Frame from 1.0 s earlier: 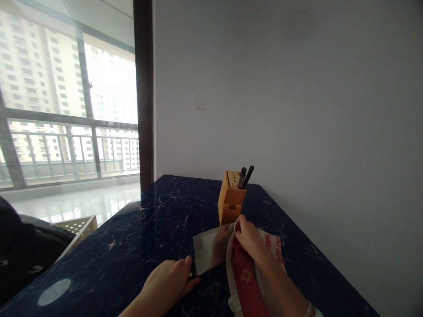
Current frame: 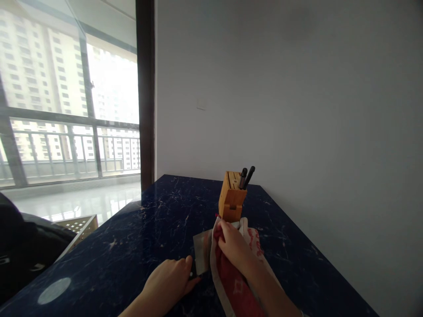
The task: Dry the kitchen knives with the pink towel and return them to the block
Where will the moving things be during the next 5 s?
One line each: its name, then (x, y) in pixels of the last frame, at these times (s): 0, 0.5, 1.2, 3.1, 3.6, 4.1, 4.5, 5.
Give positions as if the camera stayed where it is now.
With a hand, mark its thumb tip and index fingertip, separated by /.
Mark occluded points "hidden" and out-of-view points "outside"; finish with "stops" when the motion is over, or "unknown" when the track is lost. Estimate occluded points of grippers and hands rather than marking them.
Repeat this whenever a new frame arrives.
steel cleaver with black handle: (204, 251) (202, 251) (200, 252) (206, 241) (203, 249) (212, 235) (216, 233) (205, 252)
right hand: (226, 234)/(218, 228) (208, 243)/(198, 242) (219, 242)/(210, 239) (214, 263)/(205, 262) unknown

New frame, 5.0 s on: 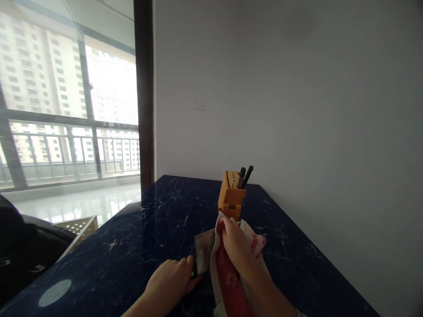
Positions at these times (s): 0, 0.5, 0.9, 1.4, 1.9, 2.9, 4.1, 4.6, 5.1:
steel cleaver with black handle: (204, 251) (206, 250) (208, 249) (210, 249) (210, 249) (196, 249) (208, 236) (207, 241) (209, 248)
pink patterned towel: (235, 270) (240, 270) (243, 269) (248, 274) (248, 274) (231, 271) (239, 268) (246, 271) (252, 273)

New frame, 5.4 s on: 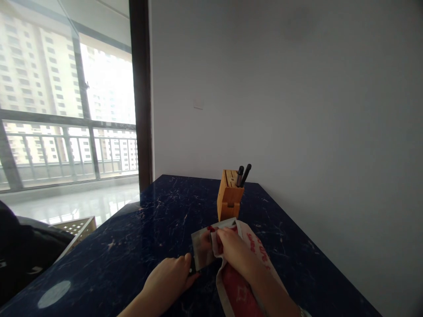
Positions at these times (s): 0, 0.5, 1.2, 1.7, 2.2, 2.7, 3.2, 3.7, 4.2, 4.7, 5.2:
steel cleaver with black handle: (205, 247) (202, 248) (205, 248) (204, 248) (203, 249) (207, 249) (205, 242) (208, 238) (207, 245) (205, 253) (215, 251)
pink patterned towel: (245, 270) (241, 265) (255, 262) (267, 266) (261, 267) (263, 268) (260, 272) (258, 273) (254, 272) (257, 273) (270, 275)
left hand: (197, 271)/(187, 269) (197, 272)/(188, 269) (196, 272)/(188, 268) (196, 270)/(187, 269) (197, 270)/(189, 269) (199, 270)/(189, 269) (198, 270)/(191, 269) (199, 273)/(194, 270) stops
right hand: (224, 240)/(216, 241) (258, 296)/(249, 306) (289, 270)/(275, 275) (232, 251)/(226, 235) (224, 245)/(216, 241) (225, 243)/(219, 243) (215, 257)/(207, 255) (214, 249)/(206, 247) (213, 246)/(207, 239) (220, 241)/(214, 236) (251, 228)/(247, 222)

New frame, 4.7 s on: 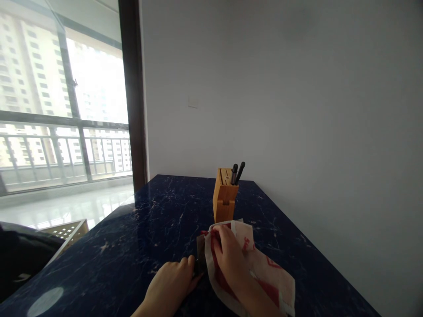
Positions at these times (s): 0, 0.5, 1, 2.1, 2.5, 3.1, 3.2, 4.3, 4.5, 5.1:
steel cleaver with black handle: (201, 251) (211, 249) (210, 246) (204, 245) (209, 247) (209, 231) (207, 231) (208, 232) (208, 234) (210, 235)
pink patterned towel: (251, 269) (264, 270) (270, 273) (260, 274) (268, 269) (250, 272) (246, 271) stops
right hand: (215, 238)/(209, 234) (246, 225)/(242, 220) (245, 238)/(238, 238) (218, 257)/(208, 258) (236, 234)/(230, 229) (211, 249)/(199, 245) (207, 250)/(196, 246) (209, 250)/(197, 250) (210, 255)/(198, 257) (207, 258)/(200, 264)

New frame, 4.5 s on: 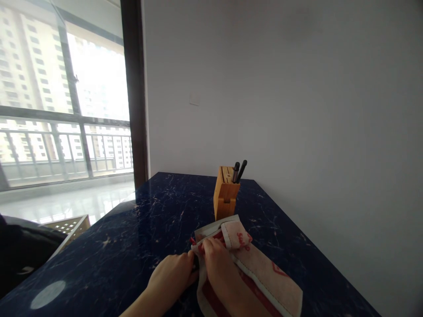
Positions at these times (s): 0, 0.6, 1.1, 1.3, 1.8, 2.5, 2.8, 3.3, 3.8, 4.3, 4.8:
steel cleaver with black handle: (209, 231) (210, 232) (209, 231) (210, 233) (210, 233) (210, 235) (210, 234) (202, 244) (210, 234) stops
right hand: (211, 251)/(199, 253) (208, 254)/(201, 260) (208, 253)/(200, 257) (208, 257)/(199, 261) (208, 254)/(199, 258) (210, 257)/(198, 259) (211, 261)/(198, 257) (216, 245)/(208, 244) (213, 252)/(202, 252) (213, 254)/(204, 256) (208, 259)/(201, 264)

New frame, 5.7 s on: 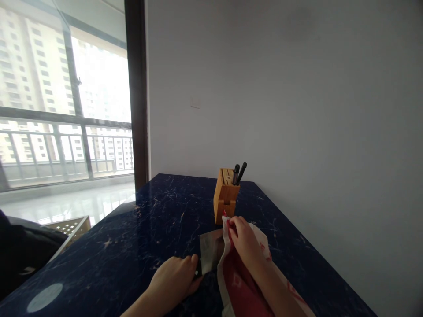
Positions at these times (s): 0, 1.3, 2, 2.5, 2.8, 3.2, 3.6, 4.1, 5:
steel cleaver with black handle: (211, 250) (212, 236) (214, 238) (213, 238) (212, 240) (210, 243) (210, 246) (205, 248) (204, 241)
pink patterned towel: (253, 275) (252, 276) (252, 276) (249, 274) (246, 271) (251, 264) (264, 258) (268, 259) (270, 261)
left hand: (201, 274)/(194, 270) (198, 273)/(192, 268) (194, 275)/(194, 266) (195, 275)/(193, 267) (196, 276)/(194, 266) (198, 272)/(192, 268) (197, 272)/(191, 266) (191, 272)/(183, 274) (192, 256)/(194, 284)
right hand: (234, 228)/(228, 228) (219, 250)/(210, 251) (212, 257)/(202, 264) (214, 269)/(210, 259) (225, 290)/(221, 290) (243, 272)/(233, 269) (252, 251)/(244, 245) (246, 246)/(241, 236) (244, 248)/(240, 245)

